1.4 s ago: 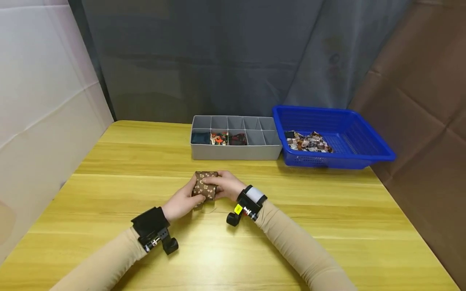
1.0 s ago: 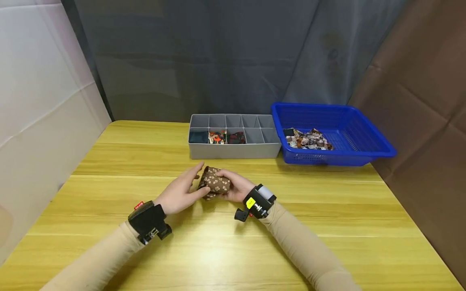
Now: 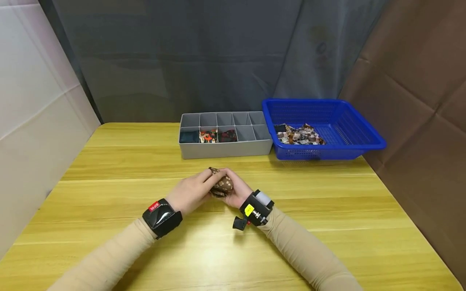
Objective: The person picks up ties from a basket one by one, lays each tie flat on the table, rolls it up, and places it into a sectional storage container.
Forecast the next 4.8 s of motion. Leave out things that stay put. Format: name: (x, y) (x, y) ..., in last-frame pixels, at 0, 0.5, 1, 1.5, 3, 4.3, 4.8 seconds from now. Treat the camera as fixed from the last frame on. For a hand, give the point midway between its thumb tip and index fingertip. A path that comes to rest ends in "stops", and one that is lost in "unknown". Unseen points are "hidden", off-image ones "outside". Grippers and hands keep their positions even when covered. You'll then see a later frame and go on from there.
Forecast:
brown floral tie: (222, 184) (226, 179) (233, 167) (238, 169) (237, 169) (242, 175) (242, 169)
left hand: (224, 184) (227, 179) (236, 168) (236, 164) (241, 166) stops
right hand: (220, 172) (226, 167) (239, 162) (243, 161) (244, 162) stops

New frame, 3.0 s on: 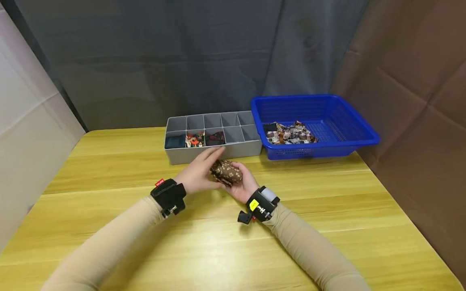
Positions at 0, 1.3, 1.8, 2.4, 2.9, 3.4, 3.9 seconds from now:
brown floral tie: (226, 172) (231, 178) (231, 172) (237, 128) (236, 131) (236, 132) (234, 135)
left hand: (229, 169) (232, 174) (232, 171) (241, 128) (238, 131) (238, 133) (240, 143)

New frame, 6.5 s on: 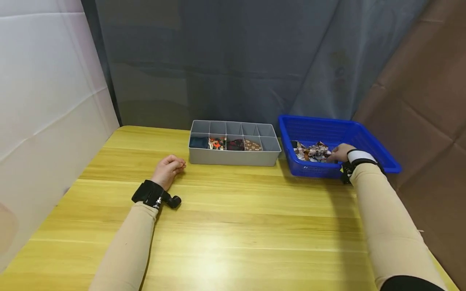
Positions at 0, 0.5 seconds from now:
gray and tan patterned tie: (303, 144) (305, 135)

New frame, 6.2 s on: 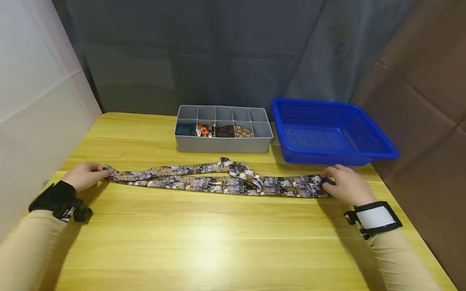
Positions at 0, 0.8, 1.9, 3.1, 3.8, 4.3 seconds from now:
gray and tan patterned tie: (222, 180) (224, 179) (222, 184) (222, 185) (217, 186) (243, 186)
left hand: (111, 175) (112, 176) (110, 175) (104, 184) (107, 179) (139, 175)
right hand: (324, 181) (300, 171) (339, 182) (345, 182) (326, 187) (350, 191)

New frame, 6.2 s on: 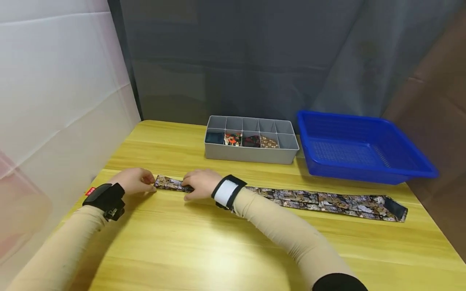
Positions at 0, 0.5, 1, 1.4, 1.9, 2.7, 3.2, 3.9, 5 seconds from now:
gray and tan patterned tie: (282, 197) (286, 198) (295, 199) (294, 199) (295, 199) (311, 201) (310, 200) (310, 200) (315, 197)
left hand: (160, 188) (172, 179) (197, 188) (194, 187) (190, 186) (226, 181) (222, 190) (216, 189) (239, 190)
right hand: (189, 193) (191, 187) (207, 190) (208, 195) (208, 195) (234, 192) (235, 198) (235, 197) (250, 194)

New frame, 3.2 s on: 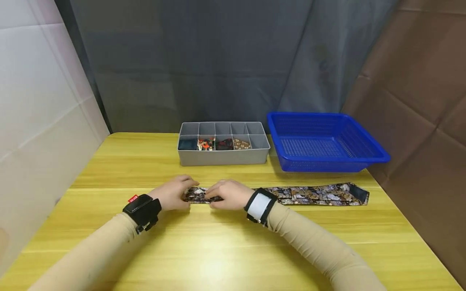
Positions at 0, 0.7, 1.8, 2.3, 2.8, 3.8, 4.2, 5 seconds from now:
left hand: (199, 195) (193, 195) (215, 193) (213, 192) (205, 195) (201, 179) (218, 191) (198, 192)
right hand: (212, 202) (213, 200) (227, 195) (225, 199) (225, 200) (217, 198) (225, 199) (219, 199)

